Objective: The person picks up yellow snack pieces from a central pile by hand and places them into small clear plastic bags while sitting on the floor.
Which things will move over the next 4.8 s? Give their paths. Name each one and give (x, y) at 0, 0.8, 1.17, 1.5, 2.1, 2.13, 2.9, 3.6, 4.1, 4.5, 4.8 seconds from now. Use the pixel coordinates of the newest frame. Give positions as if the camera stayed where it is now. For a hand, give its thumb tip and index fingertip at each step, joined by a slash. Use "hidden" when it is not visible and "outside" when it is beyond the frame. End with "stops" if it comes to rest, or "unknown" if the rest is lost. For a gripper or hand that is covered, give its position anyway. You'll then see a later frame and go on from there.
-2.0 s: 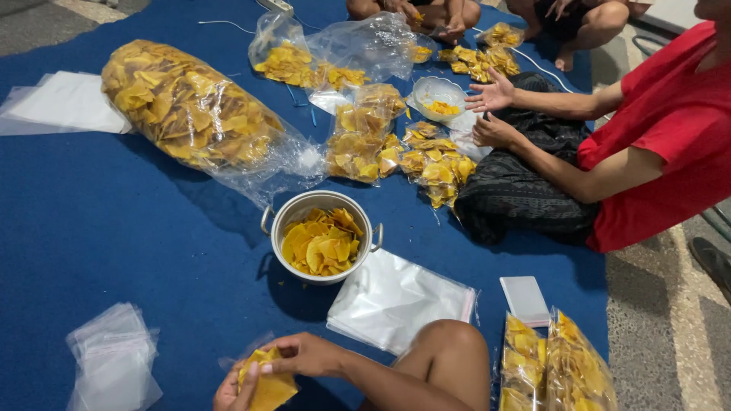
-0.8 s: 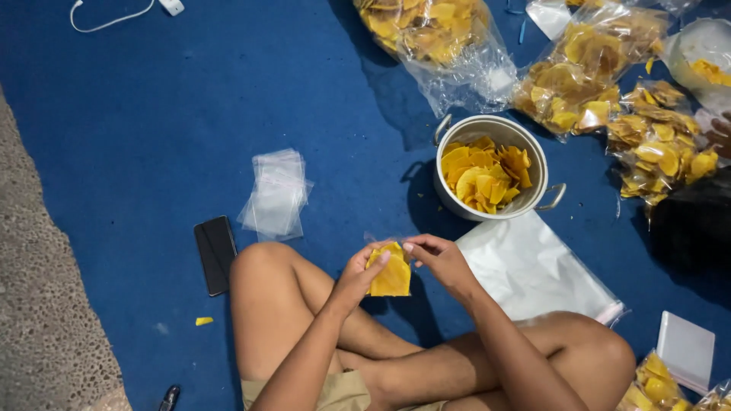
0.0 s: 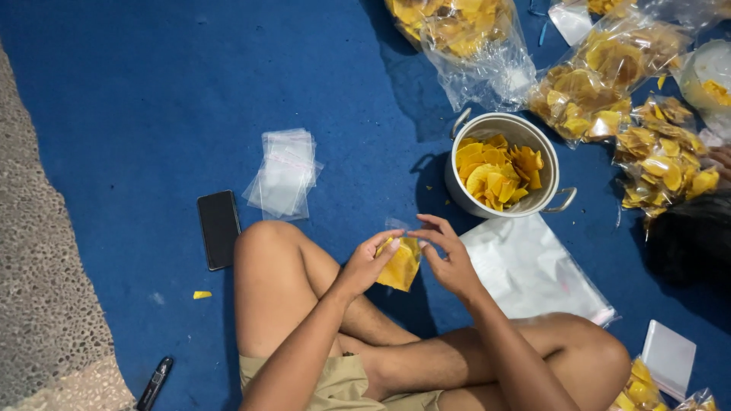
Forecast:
small clear bag of yellow chips: (397, 261) (402, 269) (398, 269) (399, 271) (395, 264) (394, 263) (397, 278) (398, 269) stops
left hand: (399, 241)/(404, 230) (412, 257)/(414, 239) (405, 252)/(409, 238) (410, 254)/(413, 240) (397, 242)/(404, 235) (395, 241)/(402, 233) (408, 249)/(412, 244) (403, 253)/(403, 237) (396, 242)/(401, 237) (393, 246)/(403, 237) (394, 252)/(400, 241)
right hand: (422, 240)/(408, 232) (418, 248)/(416, 250) (416, 248)/(413, 250) (413, 254)/(411, 255) (418, 238)/(414, 234) (419, 236)/(416, 230) (409, 244)/(404, 240) (409, 241)/(403, 234) (407, 240)/(401, 235) (401, 241)/(404, 239) (400, 244)/(404, 240)

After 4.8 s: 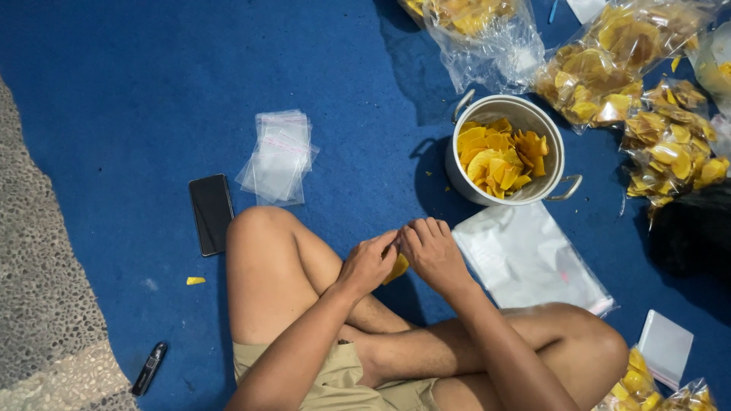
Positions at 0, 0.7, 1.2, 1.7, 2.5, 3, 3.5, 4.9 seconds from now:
small clear bag of yellow chips: (395, 264) (399, 263) (399, 268) (400, 264) (379, 245) (402, 251) (439, 304) (459, 277)
left hand: (395, 244)/(402, 232) (394, 232)/(404, 227) (398, 245)/(403, 236) (399, 246)/(404, 237) (354, 221)/(367, 212) (379, 223)/(394, 214) (410, 266)/(431, 243) (457, 261)/(457, 236)
right hand: (402, 236)/(406, 231) (423, 235)/(416, 229) (402, 238)/(402, 233) (404, 240)/(407, 238) (666, 280)/(663, 294) unknown

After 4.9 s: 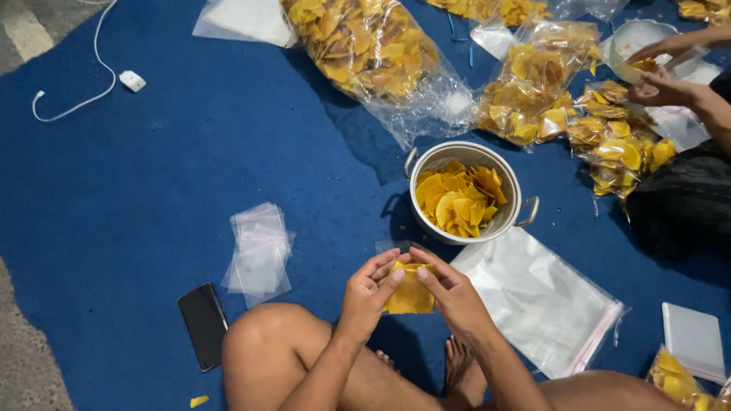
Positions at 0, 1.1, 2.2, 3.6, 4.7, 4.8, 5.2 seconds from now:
small clear bag of yellow chips: (409, 287) (414, 290) (411, 294) (421, 302) (413, 297) stops
left hand: (401, 272)/(401, 250) (397, 263)/(402, 253) (403, 268)/(405, 255) (394, 272)/(404, 266) (384, 272)/(387, 270) (384, 273)/(386, 271) (370, 269)/(387, 273)
right hand: (418, 270)/(409, 250) (422, 266)/(417, 250) (423, 263)/(416, 254) (437, 262)/(431, 261) (442, 260)/(435, 260) (443, 261)/(435, 262) (448, 267)/(437, 270)

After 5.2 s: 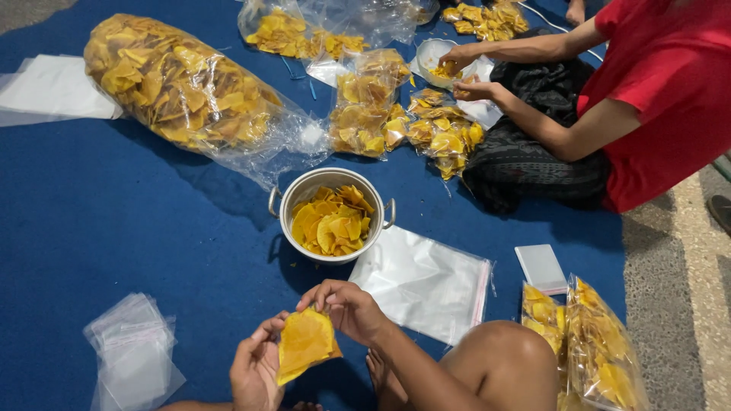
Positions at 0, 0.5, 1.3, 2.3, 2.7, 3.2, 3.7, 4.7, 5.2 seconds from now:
small clear bag of yellow chips: (306, 342) (307, 339) (298, 330) (301, 333) (293, 329) (294, 334) (298, 337) (298, 341) (293, 342)
left hand: (261, 331)/(281, 327) (281, 324)/(269, 308) (251, 319)/(262, 295) (272, 312)/(281, 299) (256, 312)/(268, 299) (284, 316)/(289, 307) (280, 317)/(286, 309) (280, 318)/(286, 309) (273, 316)/(276, 308)
right hand: (327, 301)/(318, 308) (302, 300)/(313, 294) (303, 294)/(298, 294) (299, 291)/(290, 302) (310, 276)/(294, 289) (285, 316)/(281, 313) (286, 309)/(284, 308) (285, 307)/(279, 311) (290, 301)/(275, 303)

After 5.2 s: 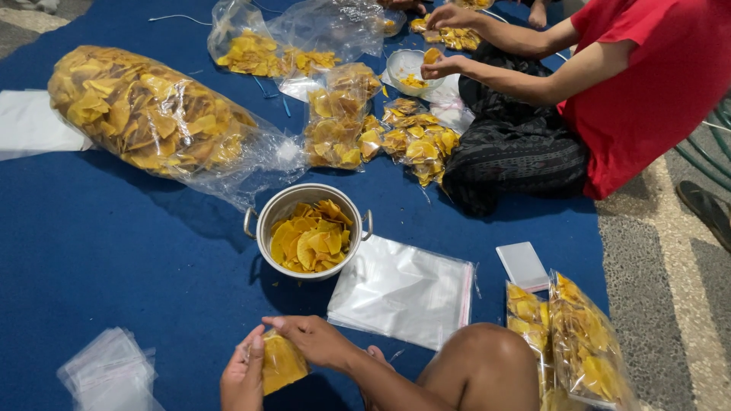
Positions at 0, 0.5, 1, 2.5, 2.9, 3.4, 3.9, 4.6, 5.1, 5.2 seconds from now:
small clear bag of yellow chips: (281, 360) (271, 359) (245, 353) (274, 350) (274, 348) (272, 348) (279, 334) (279, 335) (255, 329) (255, 328)
left hand: (260, 336)/(263, 327) (238, 337)/(249, 325) (204, 347)/(219, 330) (253, 334)/(258, 324) (249, 335)/(254, 322) (237, 338)/(247, 327) (210, 342)/(228, 337) (275, 335)/(291, 331) (250, 332)/(261, 325) (250, 331)/(260, 324)
right hand: (274, 319)/(261, 321) (274, 316)/(260, 318) (313, 279)/(295, 291) (266, 354)/(265, 345) (267, 347)/(268, 341) (265, 343)/(268, 342) (274, 324)/(273, 325) (277, 312)/(286, 332) (291, 297)/(287, 323) (292, 296)/(287, 324)

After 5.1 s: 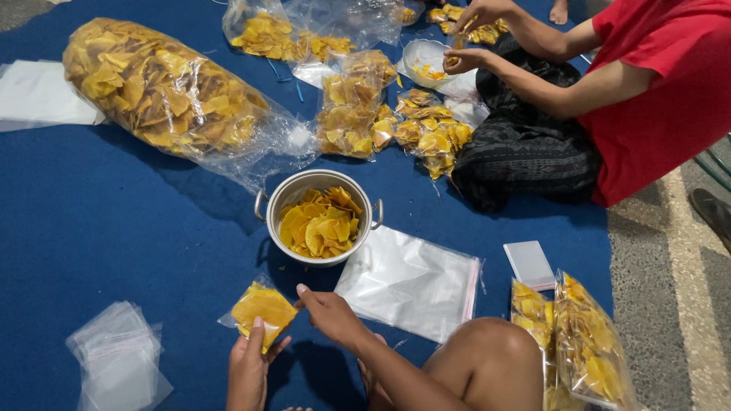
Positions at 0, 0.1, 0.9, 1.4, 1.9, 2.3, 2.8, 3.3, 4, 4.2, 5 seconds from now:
small clear bag of yellow chips: (262, 314) (262, 313) (254, 306) (287, 312) (372, 251) (374, 254) (320, 313) (213, 349) stops
left hand: (257, 317)/(267, 310) (257, 316)/(267, 309) (266, 314)/(268, 309) (296, 323)/(300, 323) (160, 394)/(151, 349) outside outside outside outside outside outside
right hand: (299, 284)/(294, 310) (300, 284)/(293, 311) (296, 280)/(305, 300) (289, 309)/(294, 314) (371, 245)/(372, 217) (373, 256)/(366, 231) (324, 322)/(324, 303) (248, 389)/(258, 372) (266, 371)/(270, 360) (268, 368)/(271, 357) (259, 369)/(266, 357)

